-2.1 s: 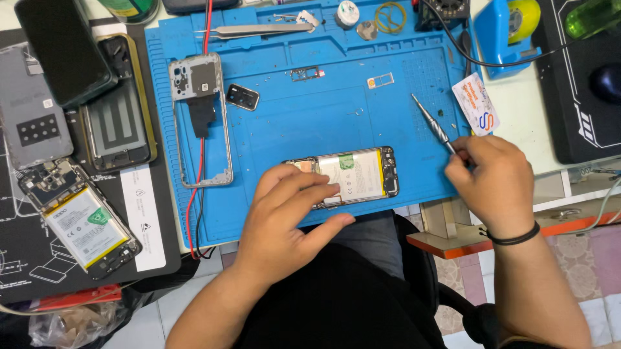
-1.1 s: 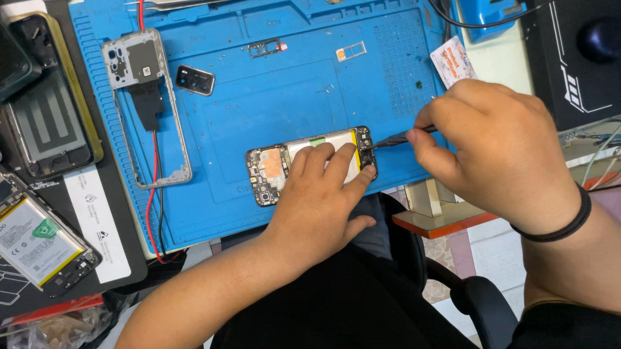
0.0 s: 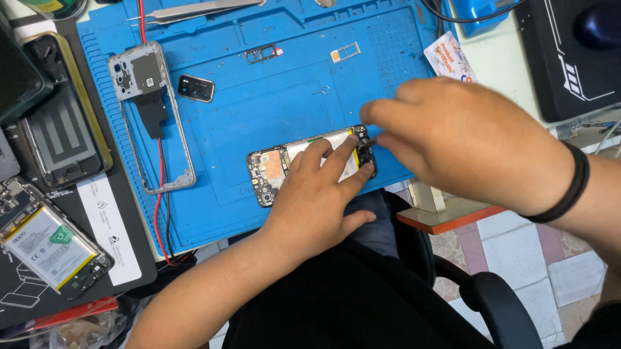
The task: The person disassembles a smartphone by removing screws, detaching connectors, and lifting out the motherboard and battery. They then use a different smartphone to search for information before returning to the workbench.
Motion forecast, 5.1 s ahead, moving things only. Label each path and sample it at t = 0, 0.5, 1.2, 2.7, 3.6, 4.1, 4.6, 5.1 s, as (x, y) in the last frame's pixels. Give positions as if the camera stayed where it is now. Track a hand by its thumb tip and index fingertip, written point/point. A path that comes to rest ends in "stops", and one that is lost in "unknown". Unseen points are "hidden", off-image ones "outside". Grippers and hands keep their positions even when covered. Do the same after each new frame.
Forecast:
silver precision screwdriver: (373, 142) (409, 138) (423, 151) hidden (418, 143) (434, 119) hidden hidden
left hand: (368, 220)/(372, 167) (340, 170)/(338, 164) (329, 186)/(324, 157) (353, 215)/(364, 177) (351, 184)/(344, 162) (217, 146)/(213, 135) (314, 191)/(292, 128) (345, 200)/(338, 122)
right hand: (389, 149)/(372, 118) (415, 146)/(415, 128) (410, 156)/(421, 147) (380, 152)/(334, 136) (412, 156)/(413, 141) (428, 128)/(435, 113) (382, 156)/(384, 134) (376, 167)/(357, 140)

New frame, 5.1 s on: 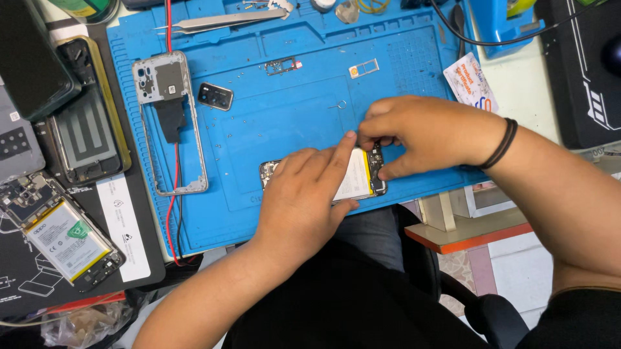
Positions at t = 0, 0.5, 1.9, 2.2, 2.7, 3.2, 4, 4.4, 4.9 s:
black loudspeaker module: (376, 171) (377, 179) (363, 226) (369, 218) (367, 229) (419, 180) (419, 188) (418, 191) (432, 207)
left hand: (353, 210)/(352, 133) (350, 210)/(356, 174) (336, 241)/(340, 222) (343, 241)/(345, 207) (336, 251)/(339, 215) (227, 229)/(219, 247) (221, 239)/(205, 250) (219, 250)/(200, 259) (215, 265)/(194, 274)
right hand: (386, 179)/(369, 151) (368, 158)/(371, 150) (385, 239)/(386, 225) (393, 226)/(397, 213) (398, 240)/(400, 223) (442, 182)/(444, 174) (393, 196)/(392, 170) (413, 208)/(404, 192) (412, 228)/(410, 217)

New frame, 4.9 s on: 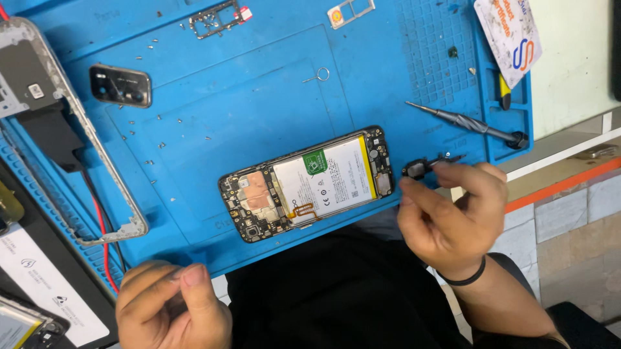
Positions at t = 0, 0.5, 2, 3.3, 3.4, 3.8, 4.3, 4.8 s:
opened smartphone with exposed battery: (307, 183) (307, 183) (307, 183) (307, 183) (307, 183) (331, 169) (334, 164) (338, 161)
silver precision screwdriver: (469, 123) (469, 123) (469, 123) (502, 90) (519, 78) (356, 128) (275, 158) (264, 169)
black loudspeaker module: (429, 167) (420, 175) hidden (419, 176) stops
left hand: (197, 265)/(175, 280) (198, 273)/(178, 287) (256, 235)/(232, 251) (333, 215)/(296, 183) (343, 211)/(302, 174) (356, 201)/(308, 158) (363, 197)/(313, 155) (363, 197)/(314, 155)
right hand: (408, 190)/(406, 183) (420, 184)/(423, 169) (352, 167)/(334, 151) (520, 101)/(534, 85) (531, 88)/(549, 77) (414, 108)/(408, 84) (341, 117)/(343, 111) (331, 128)/(334, 116)

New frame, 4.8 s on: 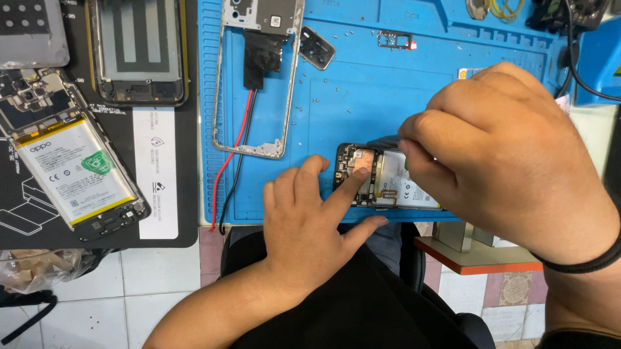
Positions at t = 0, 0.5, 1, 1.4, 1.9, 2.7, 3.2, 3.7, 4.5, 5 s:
silver precision screwdriver: (393, 142) (382, 144) hidden hidden hidden (434, 146) (409, 142) (435, 156) (494, 160) hidden
left hand: (383, 223)/(361, 171) (385, 223)/(362, 170) (384, 223)/(360, 169) (380, 219)/(361, 166) (374, 217)/(356, 166) (317, 165)/(311, 121) (314, 167)/(304, 126) (342, 155)/(329, 92) (309, 112)/(319, 36) (345, 200)/(313, 129)
right hand: (405, 148)/(417, 138) (399, 164)/(418, 154) (383, 156)/(363, 130) (383, 148)/(372, 123) (372, 150)/(357, 118) (428, 150)/(438, 134) (397, 146)/(408, 130) (433, 160)/(445, 146) (464, 156)/(472, 153) (373, 173)/(359, 167)

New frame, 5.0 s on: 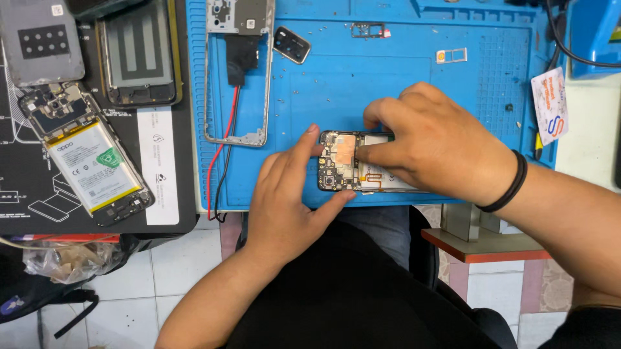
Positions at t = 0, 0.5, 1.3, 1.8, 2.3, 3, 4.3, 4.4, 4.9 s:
left hand: (350, 195)/(313, 126) (351, 197)/(301, 125) (357, 200)/(311, 131) (358, 201)/(317, 131) (360, 200)/(317, 131) (356, 203)/(309, 131) (324, 192)/(282, 132) (326, 192)/(282, 133) (326, 188)/(285, 135)
right hand: (376, 166)/(361, 161) (362, 167)/(342, 167) (394, 177)/(359, 170) (392, 187)/(367, 178) (382, 186)/(365, 177) (361, 174)/(339, 176) (364, 188)/(353, 189) (371, 185)/(354, 185) (389, 185)/(362, 177)

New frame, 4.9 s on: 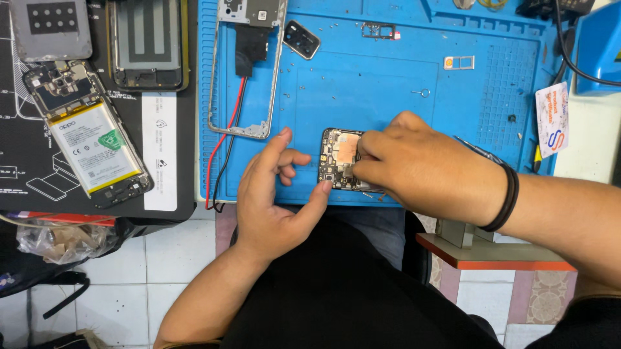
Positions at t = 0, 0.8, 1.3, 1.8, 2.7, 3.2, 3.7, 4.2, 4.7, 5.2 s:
opened smartphone with exposed battery: (376, 163) (384, 162) (369, 165) (281, 141) (317, 178) (329, 189) (333, 172) (351, 179) (352, 189) (358, 196)
left hand: (324, 185)/(287, 130) (308, 169)/(303, 147) (286, 192)/(259, 150) (281, 150)/(283, 123) (320, 187)/(326, 155) (333, 196)/(339, 166) (341, 174)/(340, 142) (363, 161)/(368, 145) (362, 184)/(367, 161) (366, 194)/(370, 169)
right hand: (386, 187)/(360, 177) (460, 110)/(473, 95) (376, 199)/(380, 136) (297, 197)/(334, 137) outside outside outside (429, 192)/(429, 162) (426, 197)/(421, 176) (418, 192)/(427, 166)

